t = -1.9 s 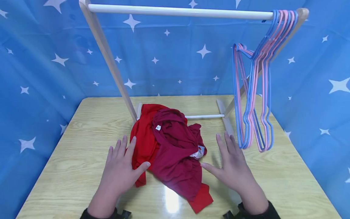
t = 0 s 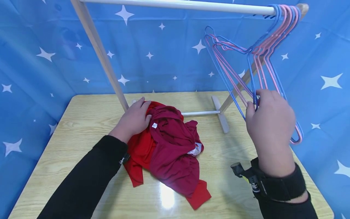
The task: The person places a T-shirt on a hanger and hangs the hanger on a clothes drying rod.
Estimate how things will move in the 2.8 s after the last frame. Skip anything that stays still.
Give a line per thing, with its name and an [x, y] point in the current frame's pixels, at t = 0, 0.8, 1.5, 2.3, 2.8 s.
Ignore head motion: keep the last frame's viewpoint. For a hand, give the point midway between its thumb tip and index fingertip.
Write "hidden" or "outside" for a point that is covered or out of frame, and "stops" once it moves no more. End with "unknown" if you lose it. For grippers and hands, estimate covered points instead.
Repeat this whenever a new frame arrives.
red long-sleeved shirt: [142, 145] [141, 142] [141, 140] [148, 133] [174, 114]
blue wire hanger: [243, 67] [247, 66] [234, 84] [218, 107] [220, 106]
left hand: [150, 110] [147, 112] [147, 110] [152, 106] [160, 83]
right hand: [253, 97] [258, 91] [249, 123] [233, 140] [236, 138]

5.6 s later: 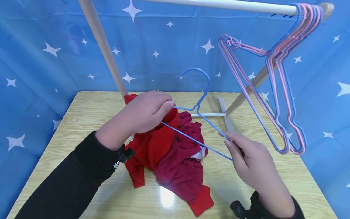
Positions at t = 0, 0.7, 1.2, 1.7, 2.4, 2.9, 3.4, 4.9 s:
red long-sleeved shirt: [153, 142] [152, 139] [153, 142] [152, 138] [147, 141] [154, 139] [171, 141] [169, 138]
blue wire hanger: [192, 119] [197, 115] [193, 114] [185, 102] [188, 99] [173, 95] [159, 96] [135, 93]
left hand: [169, 111] [153, 106] [159, 109] [154, 104] [156, 102] [142, 100] [129, 102] [129, 91]
right hand: [221, 140] [225, 137] [222, 132] [194, 154] [159, 138] [176, 131] [226, 114] [223, 117]

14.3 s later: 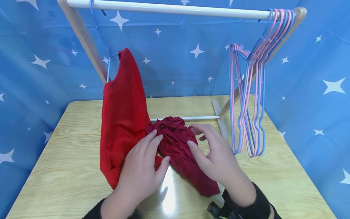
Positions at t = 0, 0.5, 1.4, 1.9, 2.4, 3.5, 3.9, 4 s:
maroon shirt: [179, 149] [179, 149] [179, 149] [179, 149] [179, 149] [179, 149] [188, 150] hidden
blue wire hanger: [249, 70] [249, 70] [249, 70] [246, 71] [245, 71] [229, 95] [223, 100] hidden
left hand: [164, 146] [158, 141] [162, 143] [161, 143] [159, 142] [170, 127] [175, 125] unknown
right hand: [189, 135] [210, 135] [260, 105] [267, 101] [265, 104] [246, 127] [240, 129] unknown

